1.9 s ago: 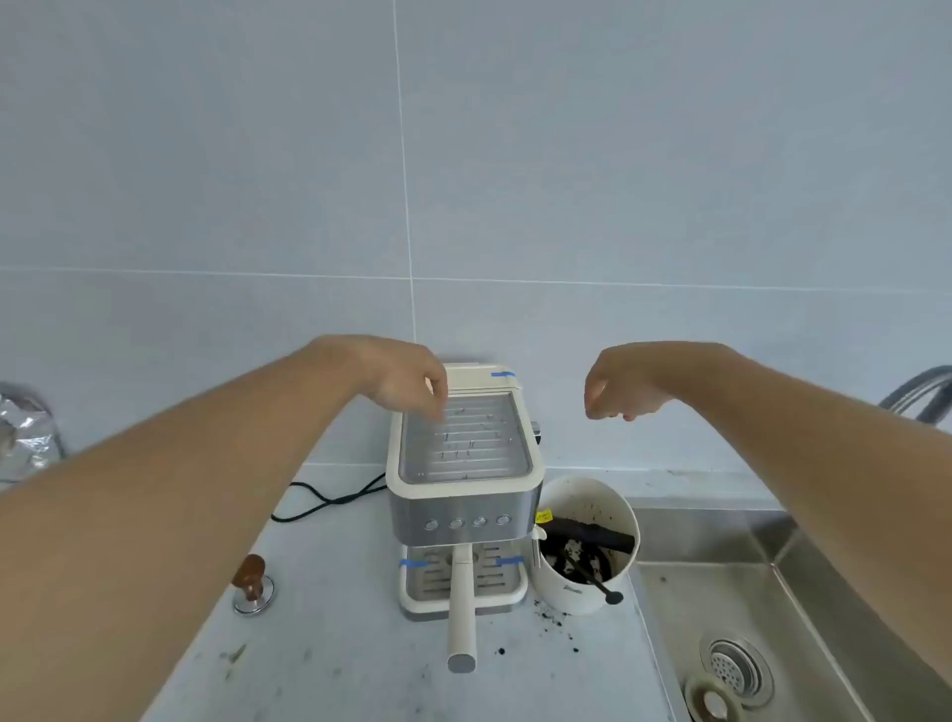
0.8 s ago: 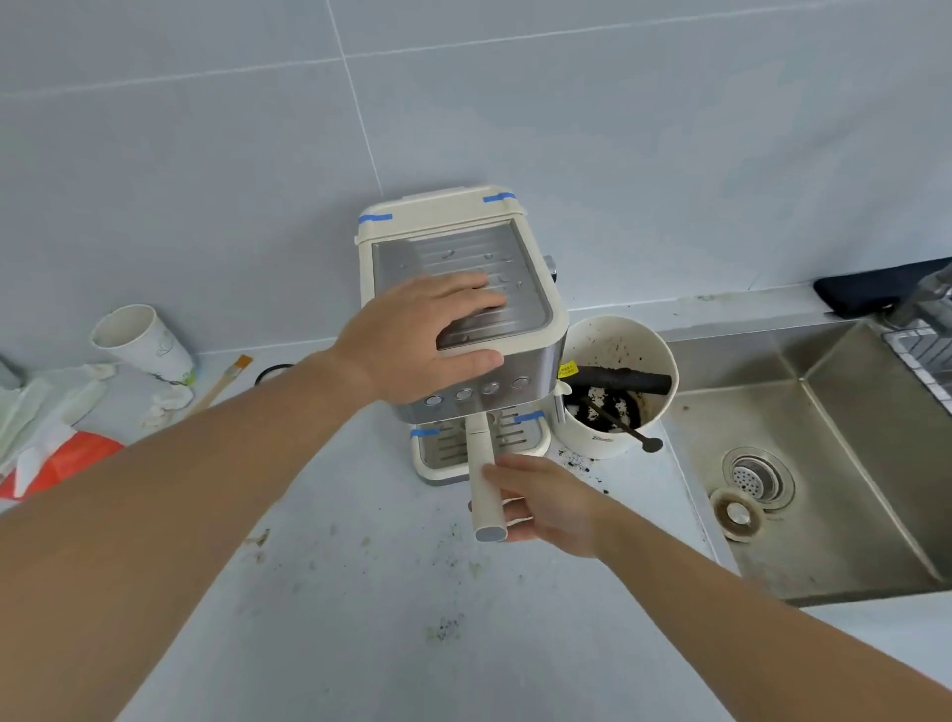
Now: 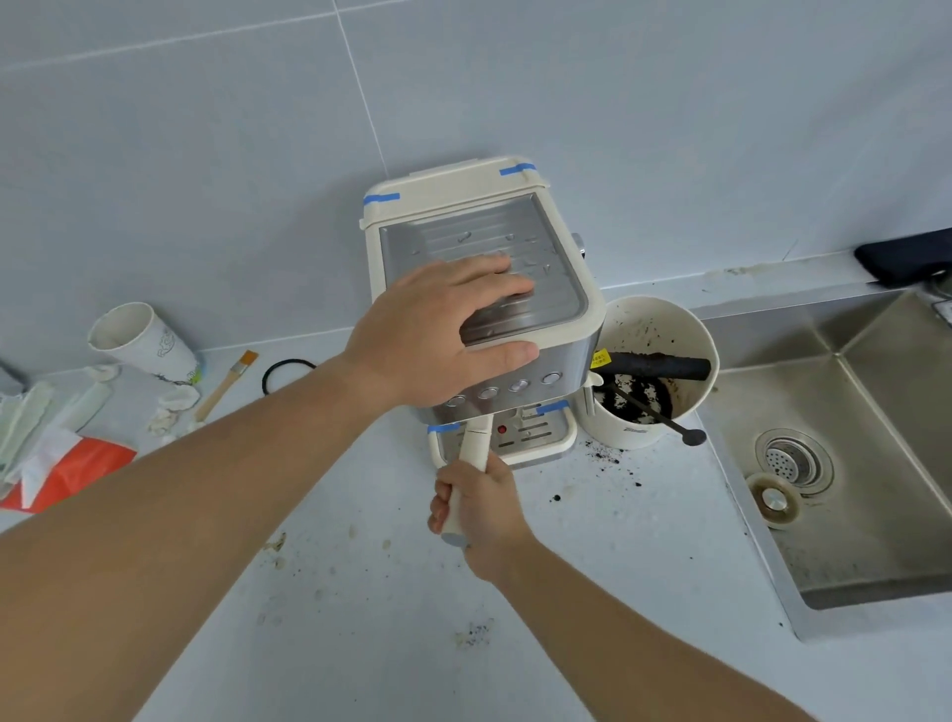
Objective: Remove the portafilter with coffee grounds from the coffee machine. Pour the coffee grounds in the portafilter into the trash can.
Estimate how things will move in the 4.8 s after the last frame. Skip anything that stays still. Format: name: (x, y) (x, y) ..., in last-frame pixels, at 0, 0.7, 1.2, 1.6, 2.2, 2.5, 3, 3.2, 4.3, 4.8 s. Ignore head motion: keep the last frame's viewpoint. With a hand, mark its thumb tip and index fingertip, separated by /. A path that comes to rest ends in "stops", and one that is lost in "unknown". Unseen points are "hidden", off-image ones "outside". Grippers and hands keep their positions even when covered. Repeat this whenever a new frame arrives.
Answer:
portafilter with cream handle: (474, 450) (415, 440) (457, 468) (520, 546) (696, 589) (781, 541) (800, 401) (782, 379) (737, 359) (734, 359)
left hand: (530, 341)/(527, 279) (529, 343)/(528, 276) (529, 341)/(528, 274) (533, 342)/(524, 269) (536, 327)/(514, 271) (550, 289)/(522, 260) (550, 282)/(525, 248) stops
right hand: (439, 485)/(451, 473) (376, 444)/(396, 426) (410, 509)/(424, 488) (486, 607)/(494, 574) (649, 647)/(632, 600) (735, 608)/(681, 545) (762, 459)/(713, 417) (735, 432)/(730, 414) (730, 405)/(710, 359) (726, 404)/(707, 365)

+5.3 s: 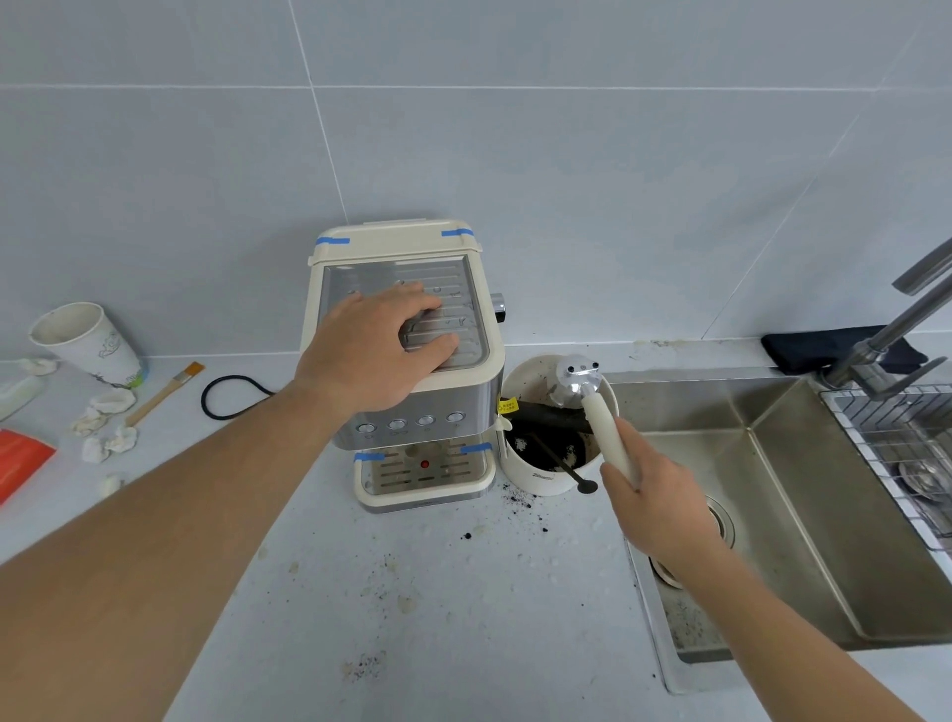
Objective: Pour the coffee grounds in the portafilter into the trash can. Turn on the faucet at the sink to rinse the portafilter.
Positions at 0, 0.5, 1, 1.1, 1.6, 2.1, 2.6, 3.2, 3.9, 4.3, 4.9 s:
portafilter with cream handle: (599, 418) (590, 432) (632, 431) (645, 430) (675, 440) (688, 441) (834, 429) (917, 437) (860, 417) (854, 404) (858, 402)
gray metal faucet lever: (918, 374) (918, 374) (918, 374) (918, 374) (918, 374) (918, 374) (918, 374) (918, 374) (905, 373) (887, 382) (890, 386)
left hand: (457, 332)/(441, 298) (455, 331)/(441, 301) (453, 334)/(438, 302) (451, 334)/(438, 301) (449, 335)/(439, 302) (457, 340)/(458, 316) (770, 429)/(770, 429) (918, 425)/(904, 420) (865, 410)/(861, 403) (860, 401)/(857, 391) (866, 396)/(860, 386)
right hand: (610, 464)/(602, 424) (604, 473)/(596, 442) (622, 467)/(621, 453) (639, 465)/(629, 451) (696, 464)/(645, 450) (719, 485)/(642, 467) (889, 478)/(772, 466) outside/(886, 473) outside (939, 354)/(929, 355) (944, 363)/(936, 368)

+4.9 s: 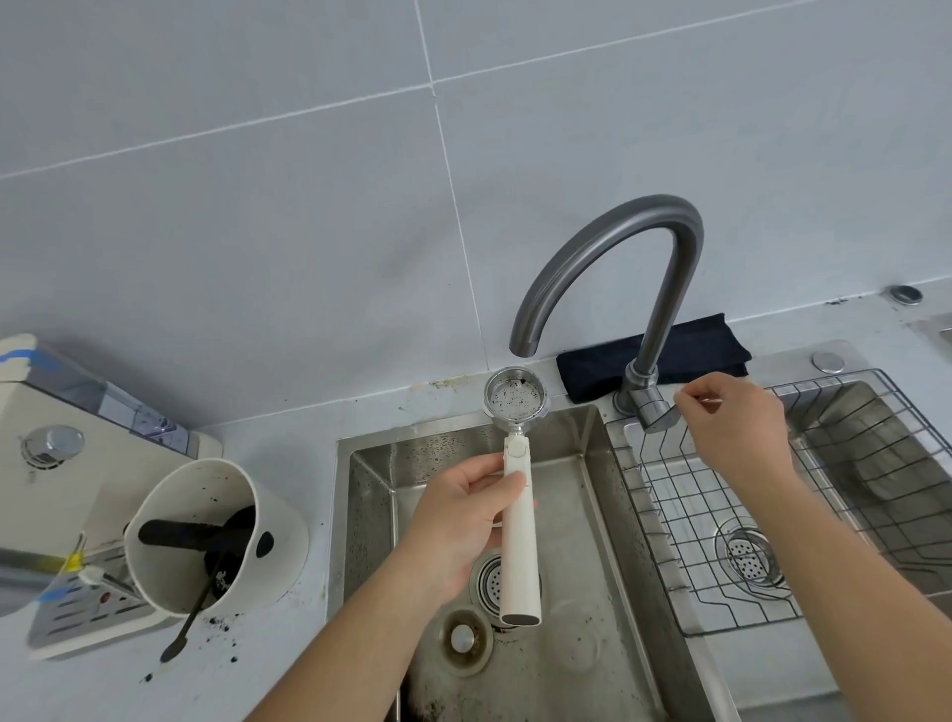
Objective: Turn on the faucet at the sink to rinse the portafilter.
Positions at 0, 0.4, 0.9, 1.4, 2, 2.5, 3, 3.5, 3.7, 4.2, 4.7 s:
portafilter with cream handle: (518, 488) (517, 486) (514, 478) (534, 464) (522, 463) (484, 477) (471, 459) (507, 437) (522, 439) (531, 447) (518, 475)
left hand: (523, 481)/(529, 462) (523, 477)/(528, 459) (520, 473)/(522, 448) (538, 447)/(552, 446) (534, 449)/(544, 444) (491, 467)/(507, 446) (475, 453)/(488, 425) (511, 432)/(520, 408) (527, 433)/(538, 415) (537, 433)/(547, 427) (526, 465)/(539, 451)

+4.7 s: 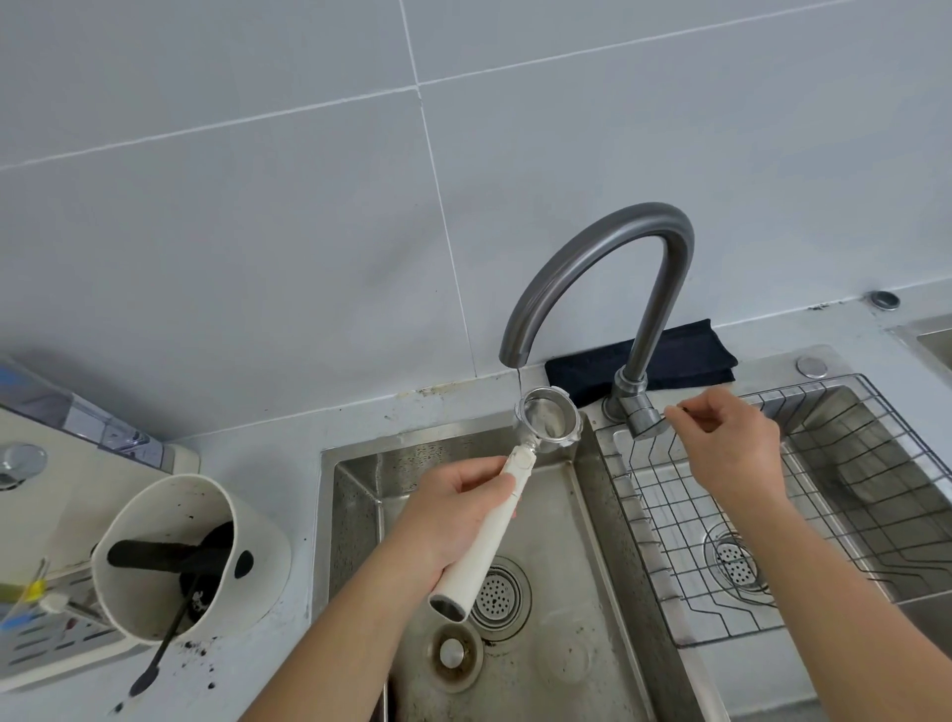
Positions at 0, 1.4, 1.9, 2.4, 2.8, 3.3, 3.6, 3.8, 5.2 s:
portafilter with cream handle: (509, 488) (512, 465) (510, 467) (471, 470) (440, 461) (450, 449) (451, 441) (451, 438) (492, 449)
left hand: (517, 478)/(530, 463) (512, 463)/(529, 440) (508, 457)/(525, 448) (474, 454)/(498, 466) (445, 452)/(472, 436) (456, 451)/(467, 418) (456, 453)/(467, 421) (457, 450)/(469, 418) (487, 444)/(505, 420)

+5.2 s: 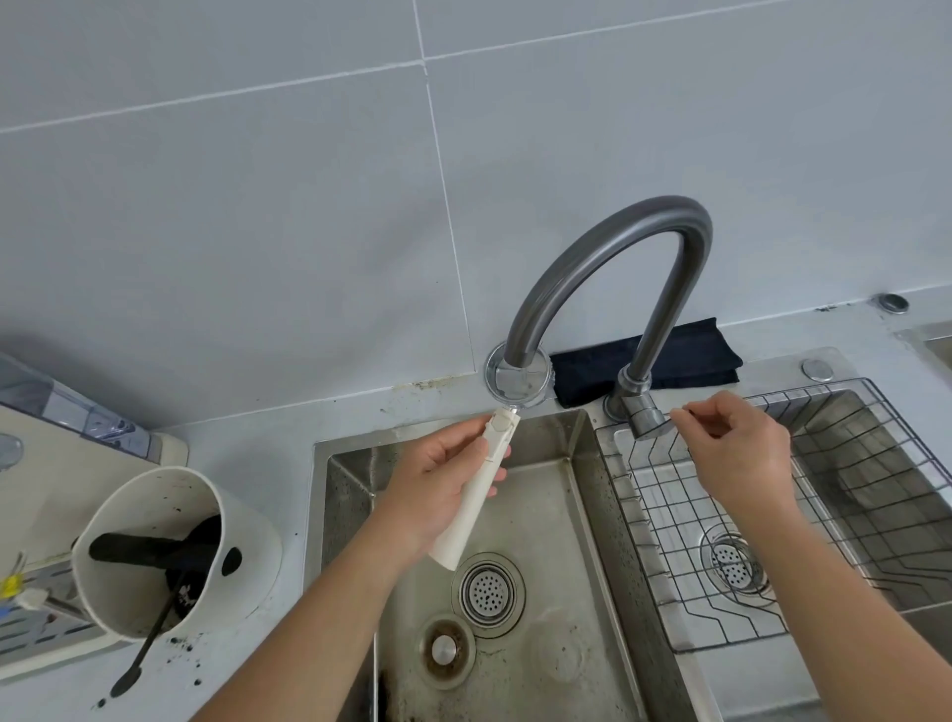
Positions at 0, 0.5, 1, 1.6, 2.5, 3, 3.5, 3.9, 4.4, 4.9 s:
portafilter with cream handle: (492, 450) (499, 473) (446, 459) (478, 451) (528, 408) (529, 419) (528, 395) (530, 393) (502, 443) (496, 486)
left hand: (488, 444)/(507, 420) (496, 462)/(522, 457) (449, 449)/(470, 453) (477, 446)/(496, 424) (522, 396)/(540, 397) (529, 381)/(543, 409) (539, 372)/(556, 389) (542, 371)/(560, 383) (515, 418)/(542, 434) (509, 465)/(533, 482)

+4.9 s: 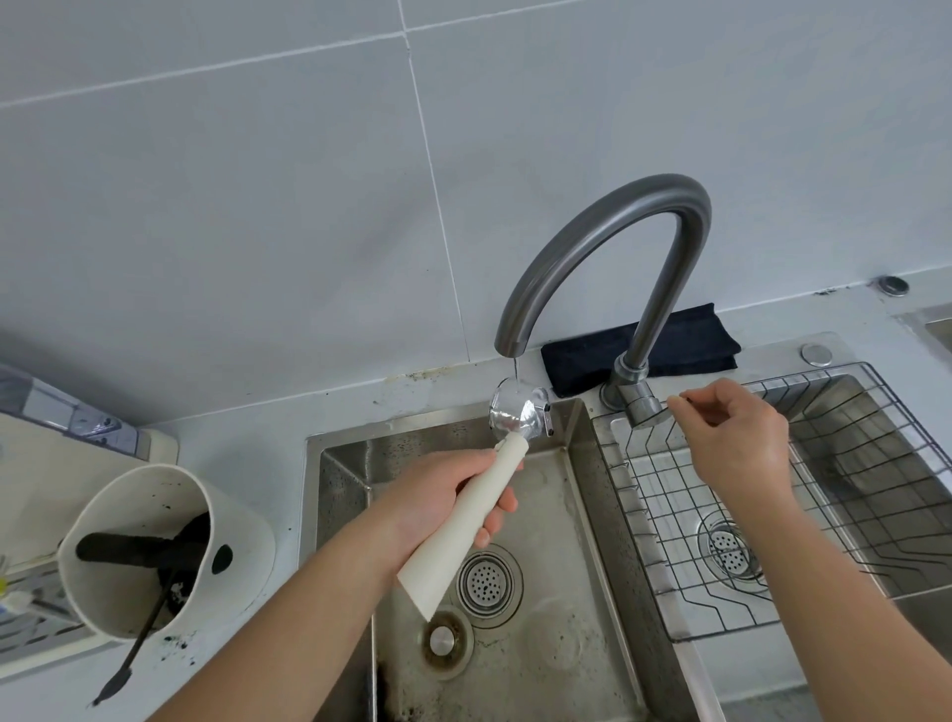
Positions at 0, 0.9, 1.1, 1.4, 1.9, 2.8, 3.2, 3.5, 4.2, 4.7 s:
portafilter with cream handle: (489, 479) (462, 480) (464, 470) (471, 449) (461, 435) (419, 471) (426, 495) (423, 503) (391, 574) (340, 659)
left hand: (502, 458)/(528, 475) (474, 488)/(494, 447) (482, 484)/(500, 436) (490, 460)/(502, 414) (465, 448)/(480, 407) (432, 471)/(432, 438) (436, 493)/(437, 460) (434, 503)/(438, 472) (409, 567)/(405, 530) (356, 649)/(349, 601)
right hand: (675, 398)/(683, 408) (675, 397)/(681, 407) (675, 398)/(682, 407) (675, 398)/(681, 408) (675, 397)/(681, 407) (678, 399)/(683, 403) (676, 389)/(677, 396) (671, 381)/(673, 384) (651, 469)/(656, 436) (410, 696)/(396, 698)

